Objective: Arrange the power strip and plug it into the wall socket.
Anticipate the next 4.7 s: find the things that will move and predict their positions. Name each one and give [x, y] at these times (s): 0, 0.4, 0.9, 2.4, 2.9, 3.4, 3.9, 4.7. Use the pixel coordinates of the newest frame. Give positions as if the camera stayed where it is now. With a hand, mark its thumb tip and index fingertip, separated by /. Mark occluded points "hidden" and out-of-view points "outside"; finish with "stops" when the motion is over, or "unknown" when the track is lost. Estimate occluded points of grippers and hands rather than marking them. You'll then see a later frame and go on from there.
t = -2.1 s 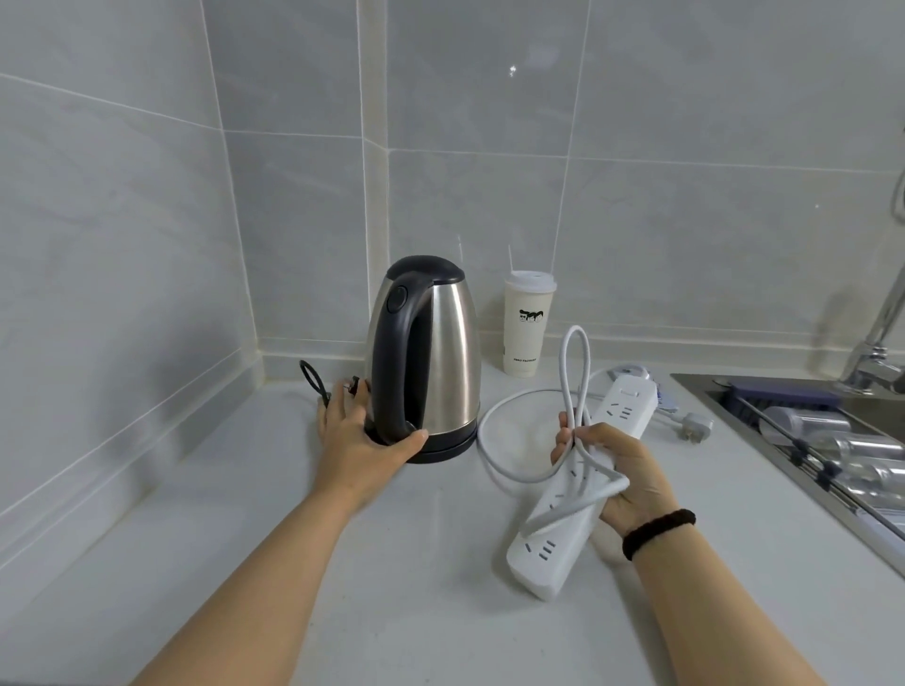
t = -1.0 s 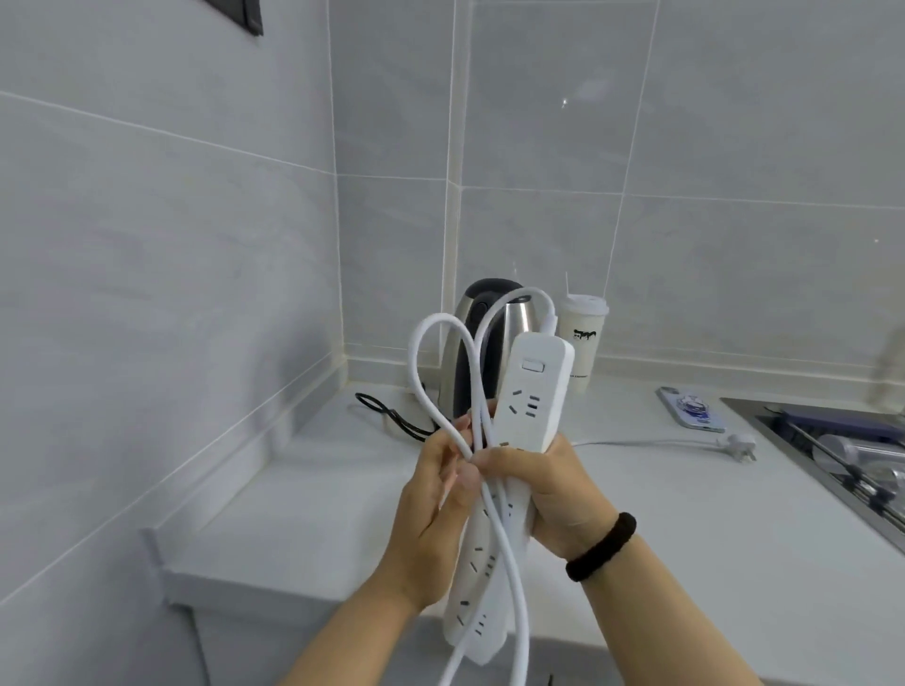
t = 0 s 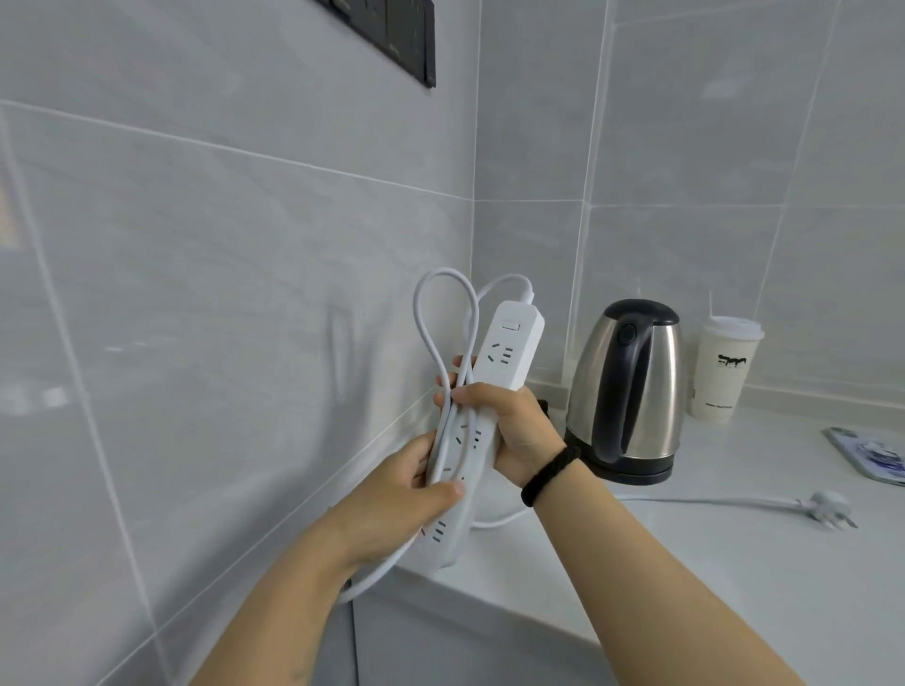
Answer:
white power strip: [478, 431] [468, 436] [448, 448] [492, 467] [491, 461] [501, 451] stops
white power strip plug with cord: [829, 509] [829, 509] [829, 509] [829, 509] [829, 509] [829, 509] [829, 509] [783, 487]
left hand: [463, 480]/[473, 437] [440, 454]/[435, 456] [406, 453]/[405, 468] [463, 444]/[451, 445] [436, 431]/[450, 420] [470, 457]/[485, 459] [569, 503]/[581, 494] [596, 496]/[609, 505]
right hand: [447, 395]/[448, 366] [449, 395]/[448, 374] [444, 392]/[439, 419] [481, 440]/[504, 409] [482, 435]/[504, 413] [515, 438]/[516, 429] [591, 482]/[582, 482] [667, 492]/[700, 481]

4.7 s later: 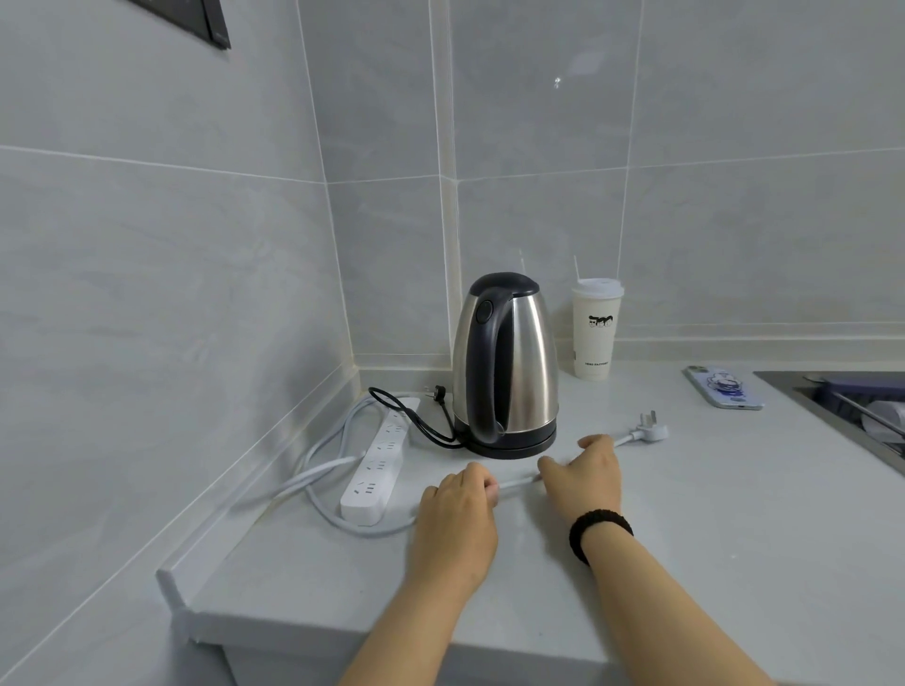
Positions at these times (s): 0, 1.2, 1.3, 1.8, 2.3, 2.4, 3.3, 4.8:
white power strip plug with cord: [651, 431] [623, 428] [622, 418] [579, 342] [416, 248] [380, 225] outside outside
left hand: [475, 483]/[488, 489] [417, 484]/[425, 503] [413, 489]/[421, 507] [424, 511]/[447, 529] [416, 431]/[442, 439] [393, 421]/[422, 418] [93, 171]/[152, 179] outside/[51, 125]
right hand: [546, 461]/[576, 443] [620, 425]/[618, 422] [622, 417]/[621, 413] [579, 347]/[578, 333] [411, 261]/[425, 227] [371, 236]/[392, 198] outside outside

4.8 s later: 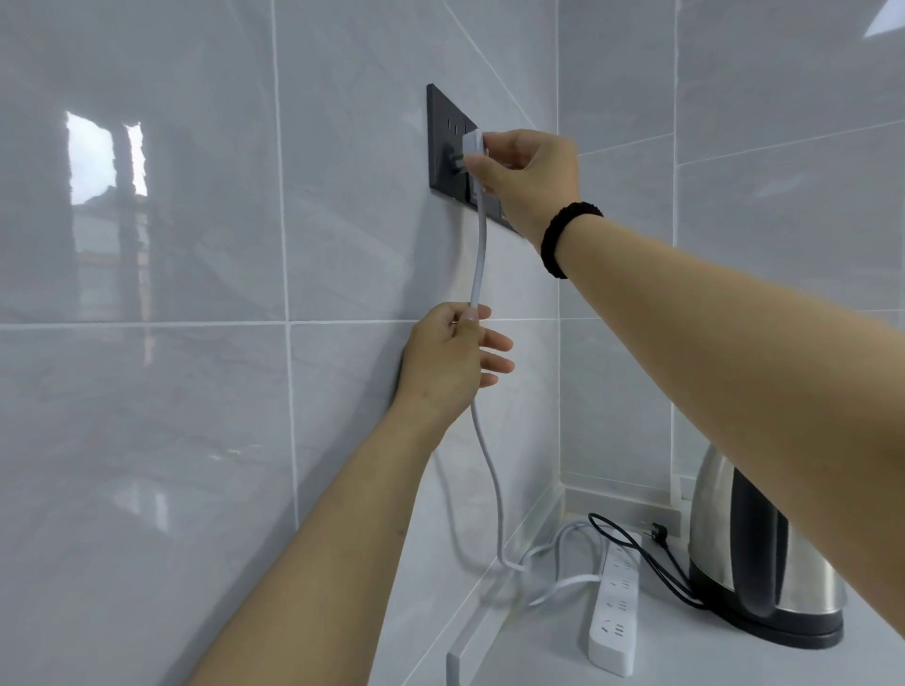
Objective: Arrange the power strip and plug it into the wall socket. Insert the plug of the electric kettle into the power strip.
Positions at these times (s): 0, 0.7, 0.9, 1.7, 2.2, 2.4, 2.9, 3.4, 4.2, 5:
white power strip: [617, 601] [617, 601] [617, 601] [617, 601] [617, 601] [617, 601] [617, 601] [617, 601] [622, 586] [650, 572]
white power strip plug with cord: [472, 150] [461, 149] [461, 150] [449, 155] [448, 159] [452, 160] [463, 158] [463, 165] hidden hidden
left hand: [465, 311]/[489, 313] [458, 310]/[485, 310] [454, 314]/[482, 313] [458, 318]/[484, 324] [481, 359]/[503, 358] [487, 378]/[505, 391] [523, 515]/[542, 531] [541, 607]/[508, 581] [601, 565]/[579, 571] [576, 595]/[572, 582]
right hand: [462, 158]/[471, 150] [454, 161]/[465, 150] [456, 168]/[451, 192] [449, 179]/[471, 145] [450, 258]/[458, 202] [474, 308]/[467, 270] [498, 471]/[482, 463] [533, 557]/[521, 559] [587, 606]/[608, 561] [606, 605]/[617, 551]

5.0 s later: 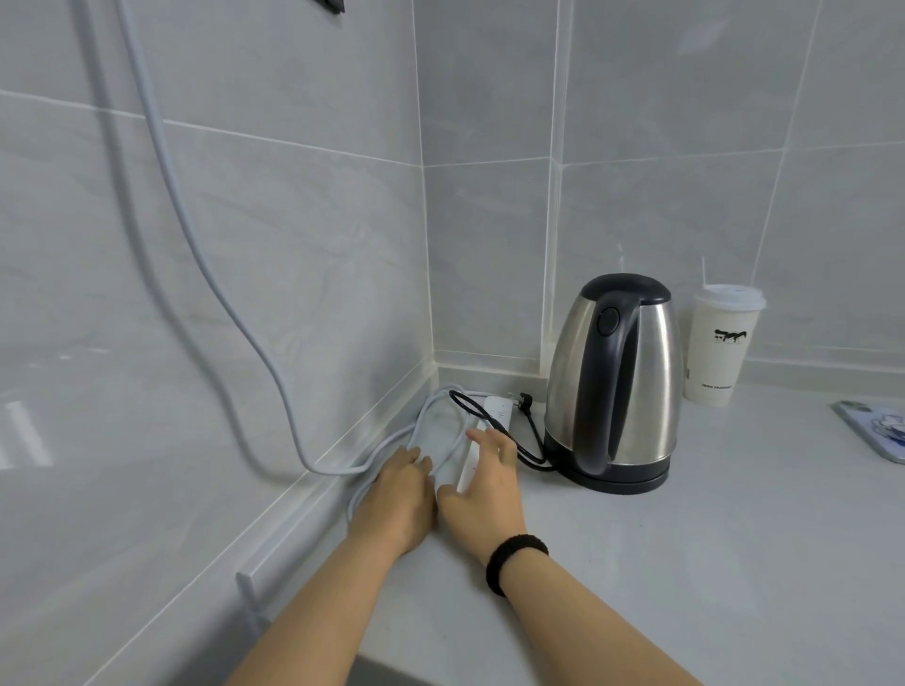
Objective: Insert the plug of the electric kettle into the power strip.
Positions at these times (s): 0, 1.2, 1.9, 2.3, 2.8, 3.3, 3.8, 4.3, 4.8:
white power strip: [478, 453] [478, 472] stops
black kettle plug with cord: [525, 402] [525, 402] [527, 400] [529, 404] [523, 399] [551, 408] [542, 426] [520, 456] [504, 466]
left hand: [425, 475]/[427, 462] [511, 482]/[519, 460] [500, 414]/[461, 397] [514, 410]/[506, 397] [533, 529]/[523, 534] [560, 559]/[557, 564] [492, 469]/[511, 480] [477, 456]/[496, 462] [468, 475]/[482, 476]
right hand: [446, 485]/[465, 429] [563, 508]/[546, 488] [552, 495]/[538, 487] [553, 473]/[539, 477] [565, 463]/[545, 476] [550, 477]/[536, 489] [551, 517]/[537, 475] [525, 552]/[490, 511] [520, 580]/[475, 550]

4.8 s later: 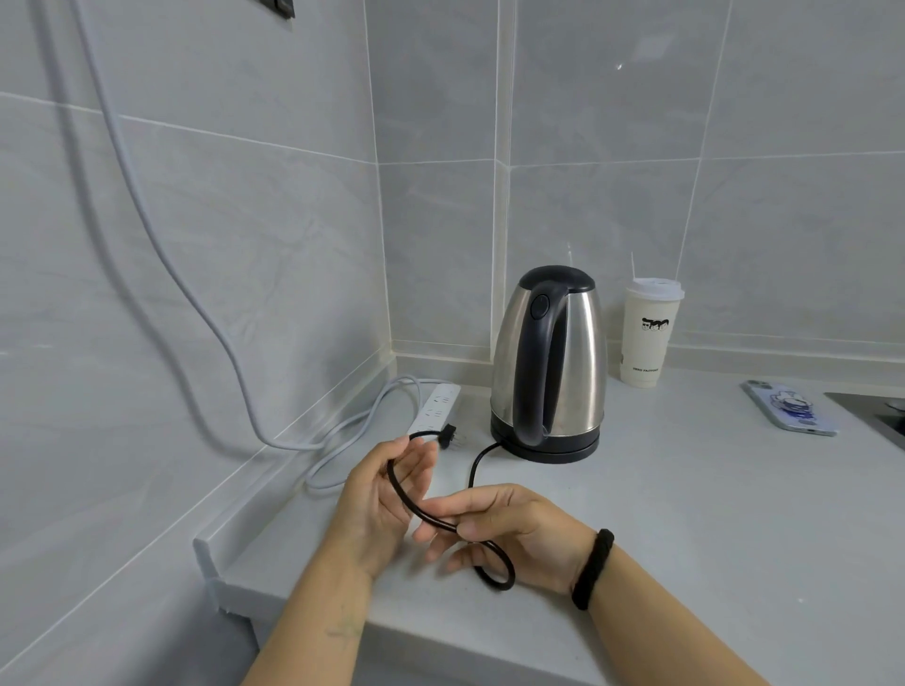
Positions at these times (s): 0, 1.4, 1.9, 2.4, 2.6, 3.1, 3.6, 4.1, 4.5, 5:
black kettle plug with cord: [445, 436] [496, 441] [490, 469] [473, 484] [458, 473] [413, 423] [406, 428] [401, 435] [400, 441] [397, 448]
left hand: [413, 444]/[427, 446] [457, 502]/[486, 479] [379, 434]/[425, 423] [365, 445]/[395, 421] [371, 463]/[381, 439] [333, 419]/[334, 407] [338, 423]/[358, 447] [347, 452]/[338, 438] [367, 461]/[371, 425] [359, 468]/[386, 425]
right hand: [454, 527]/[414, 504] [504, 431]/[492, 426] [494, 461]/[481, 459] [475, 483]/[458, 478] [462, 471]/[449, 467] [419, 417]/[407, 412] [410, 421]/[397, 414] [408, 433]/[394, 437] [405, 434]/[393, 438] [401, 439]/[390, 446]

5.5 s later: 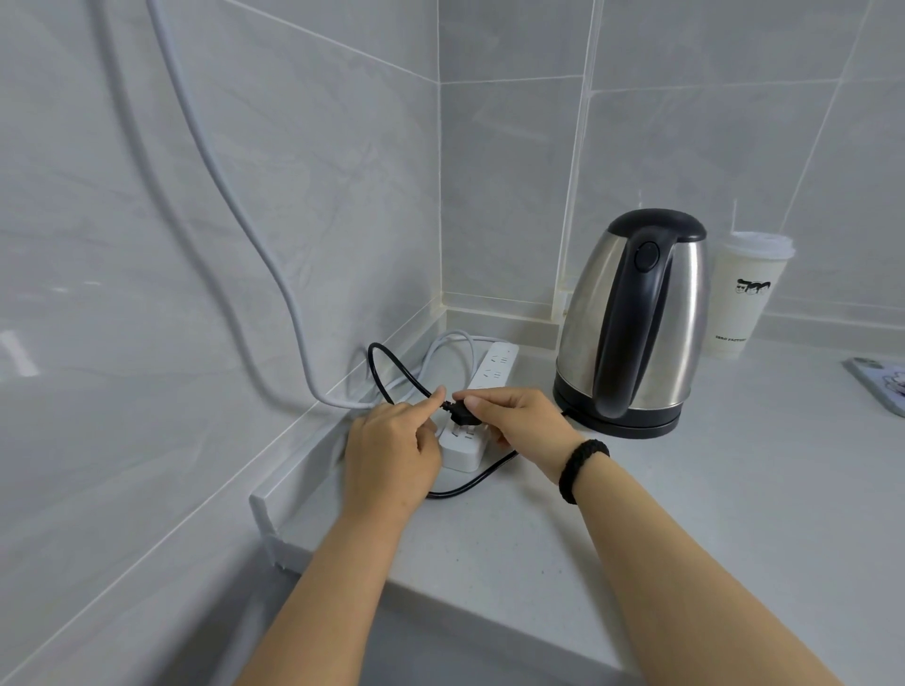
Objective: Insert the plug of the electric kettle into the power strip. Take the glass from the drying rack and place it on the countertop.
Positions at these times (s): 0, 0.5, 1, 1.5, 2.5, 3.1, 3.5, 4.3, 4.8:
left hand: [415, 425]/[443, 388] [416, 429]/[440, 390] [418, 429]/[441, 399] [416, 428]/[440, 401] [437, 455]/[444, 406] [565, 454]/[558, 453] [614, 461]/[610, 464] outside outside
right hand: [470, 400]/[456, 394] [467, 398]/[453, 398] [465, 405]/[452, 400] [459, 414]/[451, 410] [479, 420]/[474, 400] [627, 451]/[620, 473] [742, 469]/[729, 493] outside outside

